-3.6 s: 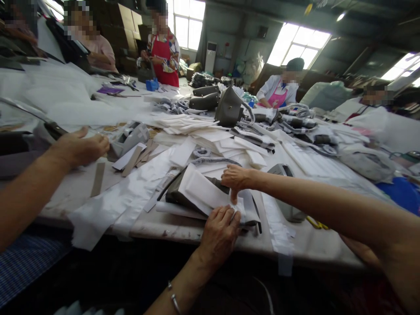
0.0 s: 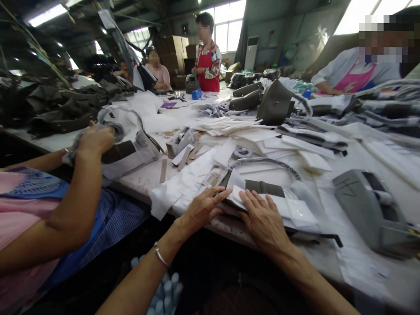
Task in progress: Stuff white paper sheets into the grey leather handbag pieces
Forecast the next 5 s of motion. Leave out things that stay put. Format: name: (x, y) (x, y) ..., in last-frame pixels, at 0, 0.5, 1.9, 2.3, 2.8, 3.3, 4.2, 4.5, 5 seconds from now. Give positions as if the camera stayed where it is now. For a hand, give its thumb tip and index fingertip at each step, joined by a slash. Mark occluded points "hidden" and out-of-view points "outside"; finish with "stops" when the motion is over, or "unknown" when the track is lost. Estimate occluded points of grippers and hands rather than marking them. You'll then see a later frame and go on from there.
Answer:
grey leather handbag wrapped in paper: (268, 199) (267, 201) (266, 199) (262, 196) (253, 198) (257, 199) (264, 194) stops
folded white foam pad: (272, 206) (272, 209) (273, 203) (270, 204) (261, 206) (264, 205) (268, 201) stops
left hand: (221, 208)/(232, 190) (225, 206)/(234, 194) (243, 207)/(246, 197) (242, 211)/(246, 203) (242, 214)/(246, 207) (241, 211)/(246, 205) (237, 209)/(249, 202) stops
right hand: (243, 210)/(241, 194) (246, 212)/(240, 197) (251, 209)/(245, 198) (253, 216)/(245, 204) (225, 162)/(233, 165) (215, 177)/(212, 170) (353, 254)/(348, 243) (350, 249)/(350, 257) (381, 301)/(376, 294)

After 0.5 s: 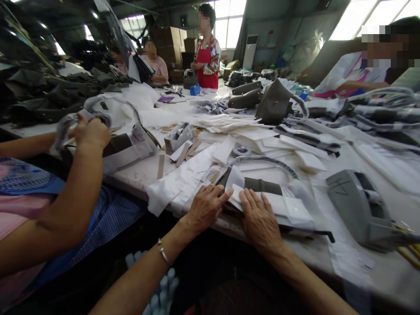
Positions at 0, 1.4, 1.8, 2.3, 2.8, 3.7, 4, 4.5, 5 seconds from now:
grey leather handbag wrapped in paper: (266, 198) (265, 195) (261, 193) (253, 195) (256, 195) (263, 190) stops
folded white foam pad: (270, 205) (273, 200) (270, 200) (261, 203) (264, 201) (267, 197) stops
left hand: (224, 202)/(234, 191) (243, 203)/(246, 193) (242, 207)/(246, 199) (242, 210)/(245, 203) (241, 207)/(245, 201) (237, 205)/(248, 198) stops
right hand: (245, 208)/(240, 193) (251, 205)/(244, 195) (252, 212)/(244, 200) (226, 158)/(233, 162) (214, 173)/(211, 167) (344, 247)/(339, 236) (341, 242)/(340, 249) (367, 289)/(363, 282) (375, 295)/(352, 267)

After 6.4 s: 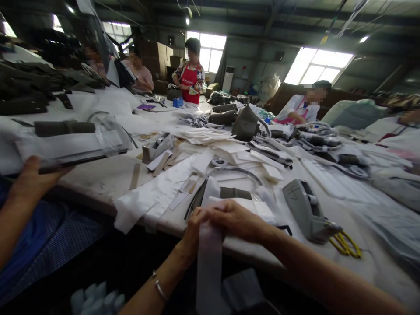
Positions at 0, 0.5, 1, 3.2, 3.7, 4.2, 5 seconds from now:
grey leather handbag wrapped in paper: (236, 203) (234, 204) (235, 202) (241, 186) (234, 181) (225, 181) (241, 194)
folded white foam pad: (241, 209) (238, 207) (237, 206) (230, 183) (226, 174) (220, 172) (235, 187)
thin white paper strip: (210, 258) (221, 205) (218, 203) (200, 191) (199, 195) (202, 205) (210, 211)
left hand: (214, 217)/(217, 214) (213, 215)/(218, 202) (215, 217)/(221, 205) (197, 210)/(200, 194) (193, 210)/(197, 192) (195, 206)/(194, 190) (203, 211)/(210, 196)
right hand: (205, 213)/(201, 228) (216, 174)/(218, 174) (220, 169)/(223, 166) unknown

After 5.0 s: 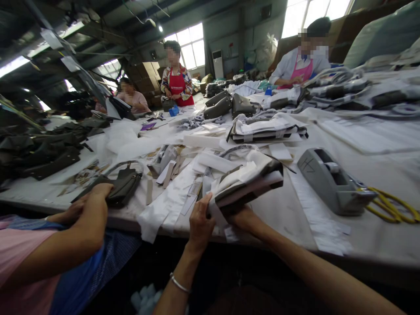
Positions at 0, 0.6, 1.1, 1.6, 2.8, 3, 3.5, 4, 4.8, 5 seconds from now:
grey leather handbag wrapped in paper: (244, 184) (243, 191) (239, 194) (239, 194) (232, 197) (232, 197) (236, 195) (232, 196) stops
folded white foam pad: (236, 179) (246, 194) (241, 196) (240, 196) (233, 195) (233, 196) (237, 197) (234, 199) (233, 195) (235, 197)
thin white paper strip: (217, 208) (230, 219) (230, 209) (229, 206) (228, 205) (227, 203) (227, 207) (225, 210) (223, 206) (222, 209)
left hand: (210, 210)/(211, 195) (220, 213)/(227, 203) (219, 213)/(225, 203) (221, 214)/(226, 204) stops
right hand: (224, 215)/(222, 211) (238, 227)/(244, 238) (214, 186)/(216, 186) (223, 178)/(222, 181) (219, 183)/(218, 184) (218, 182)/(217, 185) (215, 181)/(220, 185) (221, 183)/(224, 182) (214, 180)/(216, 181) (219, 201)/(222, 204)

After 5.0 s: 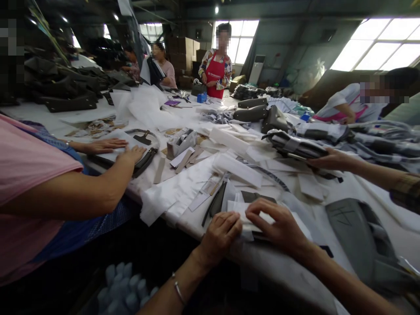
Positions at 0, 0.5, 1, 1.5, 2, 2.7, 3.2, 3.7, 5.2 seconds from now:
grey leather handbag wrapped in paper: (257, 213) (264, 212) (264, 217) (264, 211) (267, 216) (266, 214) (267, 218) (265, 215) (235, 212)
folded white foam pad: (261, 217) (268, 216) (267, 223) (265, 216) (271, 221) (270, 218) (271, 222) (270, 219) (241, 218)
thin white paper strip: (244, 224) (238, 229) (238, 239) (236, 232) (237, 236) (244, 220) (241, 245) (240, 232) (234, 213)
left hand: (238, 228)/(244, 221) (235, 229)/(244, 221) (243, 239)/(248, 230) (236, 233)/(244, 226) (236, 228)/(244, 224) (237, 233)/(248, 221) (243, 233)/(243, 226) (238, 229)/(243, 227) (252, 227)/(243, 226)
right hand: (247, 215)/(248, 219) (255, 270)/(239, 256) (237, 278)/(221, 274) (240, 254)/(231, 256) (238, 279)/(239, 288) (254, 214)/(255, 225) (247, 282)/(242, 288) (248, 256)/(249, 264) (236, 207)/(241, 211)

